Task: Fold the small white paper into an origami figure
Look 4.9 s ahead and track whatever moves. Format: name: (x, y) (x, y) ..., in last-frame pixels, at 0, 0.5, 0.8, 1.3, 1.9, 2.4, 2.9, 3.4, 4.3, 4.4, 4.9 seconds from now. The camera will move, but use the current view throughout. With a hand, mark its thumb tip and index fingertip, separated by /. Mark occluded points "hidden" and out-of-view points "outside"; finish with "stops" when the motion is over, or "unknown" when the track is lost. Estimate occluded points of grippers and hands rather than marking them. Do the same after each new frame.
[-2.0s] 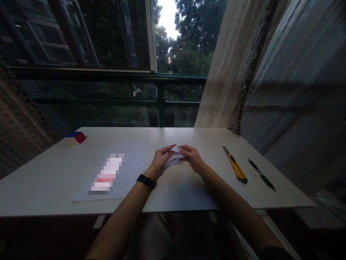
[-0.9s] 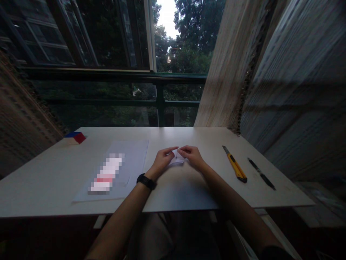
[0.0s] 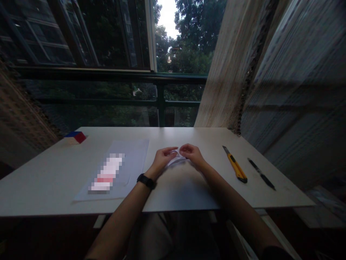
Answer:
small white folded paper: (177, 157) (177, 160) (178, 160) (177, 161) (178, 161) (177, 160) (179, 162) (179, 162) (179, 164) (179, 165) (177, 161)
right hand: (180, 153)/(181, 151) (176, 154)/(178, 151) (178, 152)/(179, 150) (178, 151)/(178, 149) (178, 152)/(179, 151) (176, 156)/(175, 147) (176, 157)/(172, 149) (179, 153)/(175, 148) (175, 158)/(177, 158) stops

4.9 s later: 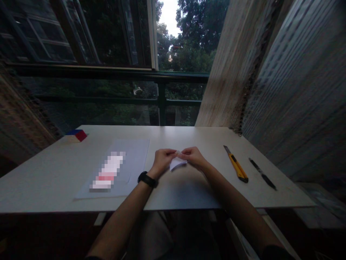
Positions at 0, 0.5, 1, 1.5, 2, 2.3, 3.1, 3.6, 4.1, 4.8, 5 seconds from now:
left hand: (178, 155)/(178, 152) (178, 153)/(177, 152) (178, 153)/(178, 154) (180, 154)/(179, 152) (177, 151)/(176, 145) (178, 151)/(176, 145) (175, 149)/(175, 145) (175, 150)/(175, 152) (175, 150)/(174, 153) (179, 154)/(177, 158) (179, 154)/(178, 159)
right hand: (178, 156)/(180, 157) (180, 152)/(180, 153) (180, 151)/(180, 152) (181, 149)/(182, 153) (178, 154)/(177, 144) (178, 153)/(177, 143) (179, 155)/(176, 148) (177, 154)/(180, 158) (176, 157)/(181, 160) (177, 162)/(182, 164) (178, 162)/(183, 164)

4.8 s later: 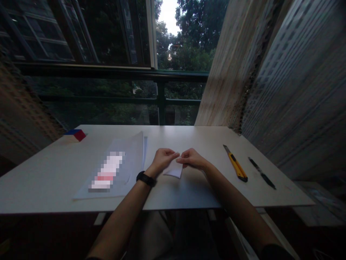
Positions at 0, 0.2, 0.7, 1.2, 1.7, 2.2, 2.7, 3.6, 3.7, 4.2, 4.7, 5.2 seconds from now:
small white folded paper: (175, 166) (176, 166) (178, 164) (180, 161) (182, 162) (182, 165) (182, 169) (177, 154) (176, 152) (178, 159) (176, 154) (180, 155)
left hand: (179, 154)/(177, 157) (179, 154)/(178, 158) (177, 152)/(177, 158) (177, 152)/(179, 154) (179, 154)/(181, 156) (181, 156)/(177, 162) (181, 159)/(177, 164) (173, 149)/(172, 150) (172, 148)/(171, 148) (177, 154)/(175, 151) (174, 152)/(174, 147) (180, 153)/(179, 151)
right hand: (177, 161)/(181, 163) (177, 161)/(183, 163) (180, 159)/(185, 162) (180, 150)/(180, 152) (181, 148)/(183, 151) (179, 151)/(181, 147) (178, 155)/(180, 151) (177, 154)/(179, 146) (178, 153)/(181, 147) (178, 153)/(179, 151) (182, 150)/(182, 146) (185, 147)/(184, 145)

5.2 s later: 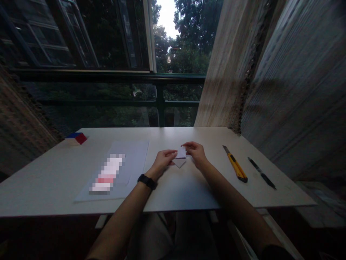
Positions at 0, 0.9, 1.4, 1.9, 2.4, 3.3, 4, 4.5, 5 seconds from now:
small white folded paper: (180, 156) (177, 153) (177, 153) (179, 152) (175, 149) (180, 153) stops
left hand: (179, 154)/(178, 152) (176, 153)/(175, 153) (176, 153)/(175, 151) (177, 154)/(175, 153) (176, 152)/(175, 151) (173, 147)/(177, 150) (176, 152)/(177, 151) stops
right hand: (184, 148)/(184, 146) (178, 149)/(177, 151) (179, 148)/(178, 152) (182, 146)/(178, 148) (176, 152)/(174, 150) (180, 148)/(180, 147) (184, 149)/(183, 146) (185, 150)/(179, 146) (185, 151)/(179, 145)

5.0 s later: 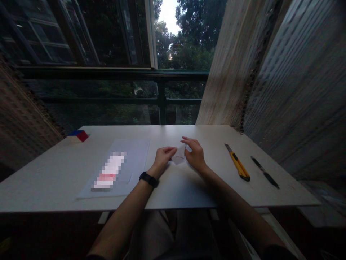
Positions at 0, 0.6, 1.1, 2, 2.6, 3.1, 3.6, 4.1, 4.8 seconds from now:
small white folded paper: (180, 153) (177, 152) (176, 152) (179, 150) (179, 146) (177, 147) (176, 150) (177, 152) (177, 154)
left hand: (178, 150)/(178, 150) (175, 148)/(175, 148) (174, 148)/(174, 147) (179, 150)/(174, 147) (176, 148)/(176, 144) (174, 148)/(173, 143) (178, 152)/(175, 146) (178, 153)/(176, 144) (177, 152)/(177, 147)
right hand: (186, 149)/(180, 143) (184, 144)/(181, 146) (178, 149)/(177, 154) (178, 149)/(178, 152) (179, 148)/(177, 145) (181, 147)/(183, 141) (181, 149)/(178, 146) (183, 145)/(178, 147) (180, 150)/(177, 149)

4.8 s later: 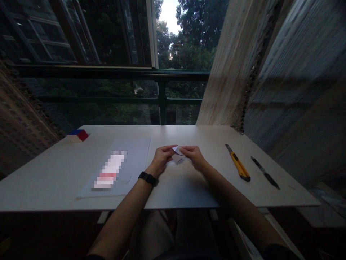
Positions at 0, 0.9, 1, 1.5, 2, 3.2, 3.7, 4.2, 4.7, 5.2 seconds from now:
right hand: (180, 150)/(177, 149) (181, 151)/(178, 150) (180, 150)/(178, 151) (179, 154)/(177, 150) (178, 153)/(176, 147) (177, 151)/(179, 150) (180, 149)/(184, 146) (177, 150)/(179, 150) stops

